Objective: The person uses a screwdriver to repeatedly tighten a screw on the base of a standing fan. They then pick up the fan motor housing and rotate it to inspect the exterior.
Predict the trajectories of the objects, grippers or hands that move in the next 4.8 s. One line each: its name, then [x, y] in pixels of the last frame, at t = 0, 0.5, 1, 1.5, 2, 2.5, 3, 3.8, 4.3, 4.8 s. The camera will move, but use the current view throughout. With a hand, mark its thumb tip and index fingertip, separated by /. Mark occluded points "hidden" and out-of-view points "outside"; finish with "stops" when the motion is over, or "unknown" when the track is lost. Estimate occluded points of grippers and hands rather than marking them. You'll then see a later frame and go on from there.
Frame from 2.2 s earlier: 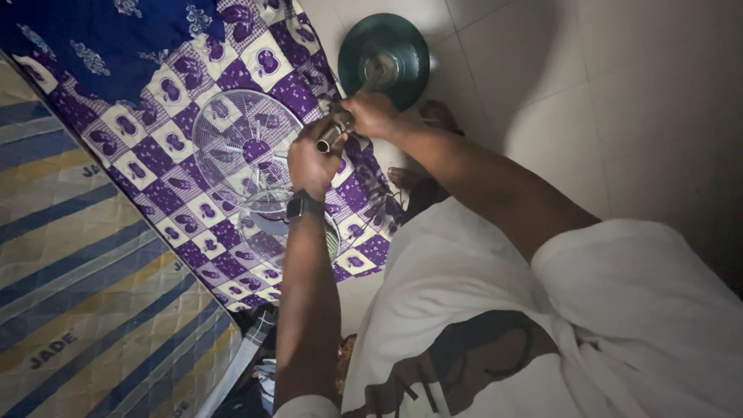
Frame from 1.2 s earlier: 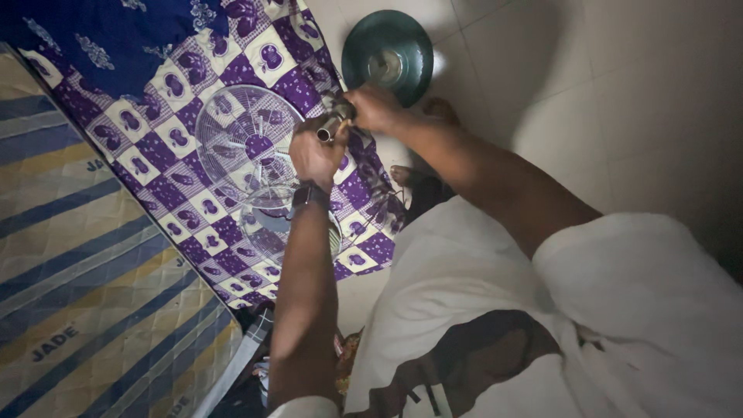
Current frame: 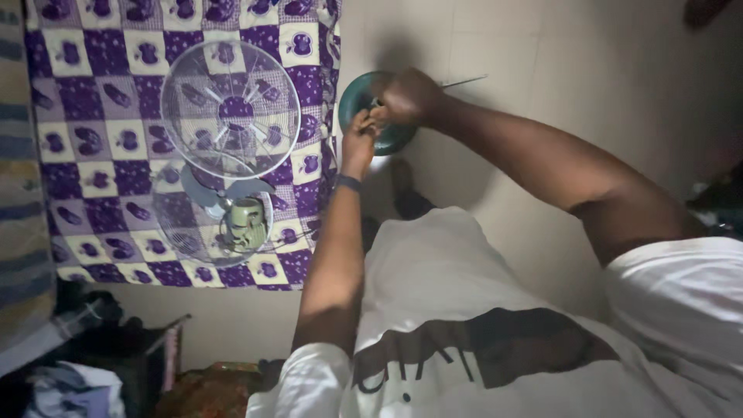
yellow-handled screwdriver: [441, 86] [447, 83] [450, 100] [439, 111] [431, 119] [424, 126] [410, 143] [421, 144] [418, 147] [413, 146]
fan stand with round green base and metal pole: [378, 111] [367, 114] [364, 124] [365, 126] [370, 127] [382, 107] [390, 96] [387, 101] [393, 103] [400, 100]
left hand: [372, 124]/[369, 107] [378, 118]/[379, 105] [360, 135]/[356, 119] [359, 139]/[359, 134] [355, 125]/[355, 110] [386, 108]/[375, 97] [388, 98]/[384, 94] [381, 111]/[367, 111] [389, 98]/[370, 108] [387, 97]/[377, 94]
right hand: [373, 118]/[383, 94] [372, 109]/[390, 94] [380, 106]/[382, 102] [378, 106]/[389, 99] [374, 107]/[379, 89] [393, 90]/[394, 106] [387, 110]/[381, 109] [387, 105]/[383, 118] [389, 105]/[385, 108] [382, 102]/[382, 111]

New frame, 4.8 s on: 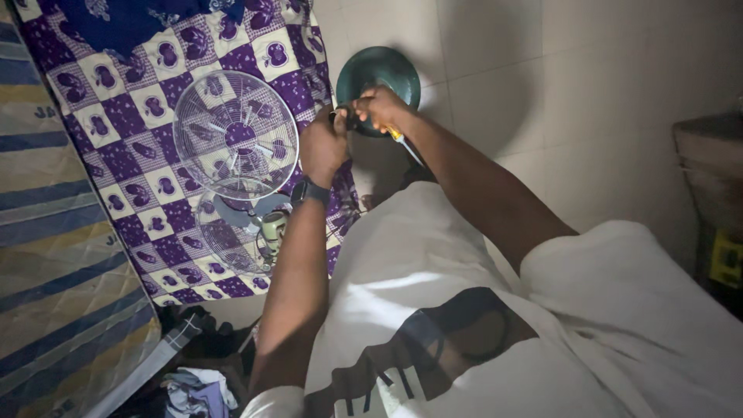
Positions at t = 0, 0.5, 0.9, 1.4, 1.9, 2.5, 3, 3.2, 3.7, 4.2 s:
yellow-handled screwdriver: [398, 137] [401, 138] [396, 138] [393, 138] [393, 137] [393, 136] [399, 135] [401, 134] [405, 85] [397, 84]
right hand: [355, 102]/[358, 110] [356, 106]/[359, 112] [359, 106]/[358, 108] [355, 105]/[358, 108] [354, 107]/[355, 105] [354, 104]/[358, 111] [357, 108]/[356, 108] [360, 108]/[358, 109] [457, 32]/[446, 45] [454, 27]/[435, 49]

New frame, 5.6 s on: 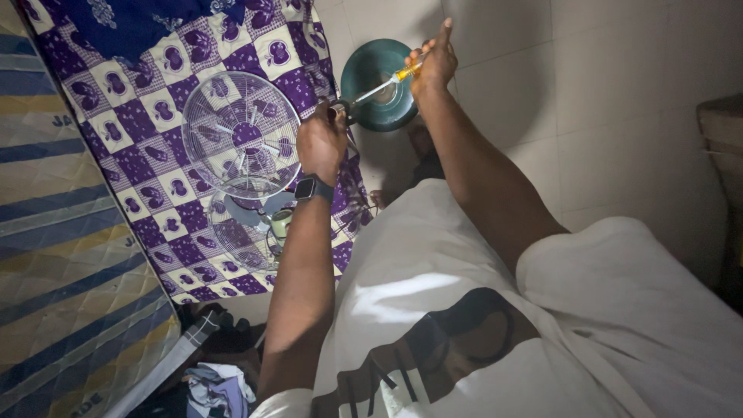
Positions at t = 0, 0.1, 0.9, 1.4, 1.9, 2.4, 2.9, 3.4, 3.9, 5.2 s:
fan stand with round green base and metal pole: [367, 96] [367, 96] [367, 95] [370, 93] [367, 95] [370, 96] [365, 95] [360, 95] [359, 94] [355, 85]
left hand: [341, 113]/[327, 100] [341, 115]/[328, 104] [341, 116]/[328, 103] [340, 112]/[329, 101] [340, 113]/[327, 102] [340, 113]/[331, 102] [339, 113]/[328, 103] [340, 113]/[330, 103] [344, 112]/[337, 104] [341, 98]/[344, 96]
right hand: [450, 21]/[434, 43] [450, 21]/[435, 45] [418, 21]/[413, 37] [410, 52]/[411, 53] [417, 47]/[419, 69] [411, 58]/[418, 69] [411, 61]/[418, 75] [419, 40]/[413, 47] [409, 67]/[413, 60] [422, 56]/[425, 59]

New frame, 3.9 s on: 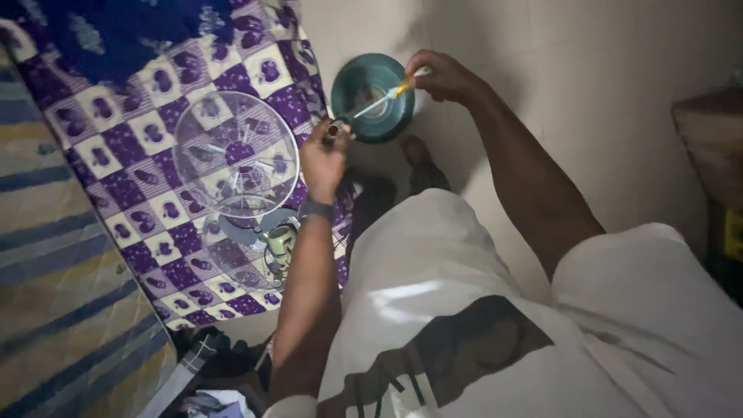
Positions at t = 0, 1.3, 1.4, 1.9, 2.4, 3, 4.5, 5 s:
yellow-handled screwdriver: [392, 94] [397, 95] [397, 98] [396, 97] [400, 104] [396, 92] [399, 95] [423, 75]
fan stand with round green base and metal pole: [359, 110] [352, 101] [350, 105] [351, 110] [351, 110] [350, 108] [348, 110] [347, 120]
left hand: [346, 128]/[337, 121] [338, 114]/[339, 112] [339, 112]/[348, 108] [352, 120]/[351, 112] [349, 105]/[344, 112] [346, 108]/[348, 111] [310, 106]/[324, 105] [360, 122]/[335, 107]
right hand: [407, 81]/[409, 74] [418, 71]/[421, 73] [419, 74]/[418, 71] [423, 76]/[423, 71] [425, 77]/[426, 90] [423, 77]/[421, 69] [423, 82]/[420, 72] [458, 61]/[450, 55]

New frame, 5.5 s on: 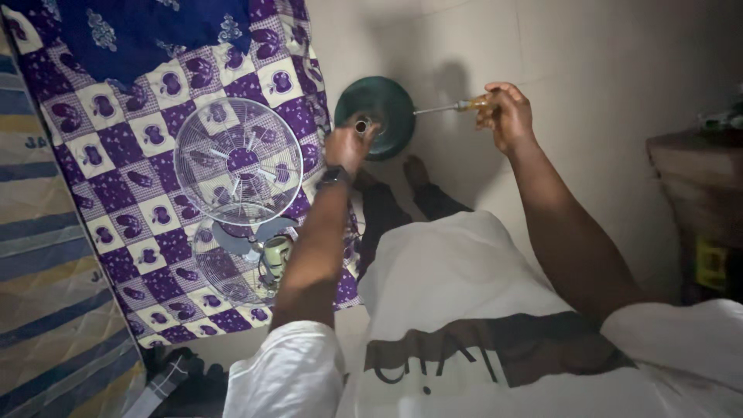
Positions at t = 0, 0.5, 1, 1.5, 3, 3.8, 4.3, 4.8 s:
yellow-handled screwdriver: [457, 106] [459, 120] [387, 121] hidden [404, 221] [448, 150] [429, 108] [421, 111]
fan stand with round green base and metal pole: [369, 121] [376, 123] [370, 124] [358, 123] [376, 149] [376, 149] [382, 129] [386, 130]
left hand: [377, 129]/[362, 118] [381, 131]/[365, 123] [372, 139]/[354, 127] [377, 142]/[369, 130] [367, 225]/[371, 217] [402, 208]/[391, 193] [383, 171]/[354, 129] [389, 167]/[364, 124]
right hand: [492, 99]/[489, 90] [496, 99]/[489, 103] [381, 126]/[375, 106] [358, 137]/[353, 116] [439, 215]/[433, 201] [477, 150]/[476, 135] [457, 104]/[453, 93] [445, 100]/[441, 89]

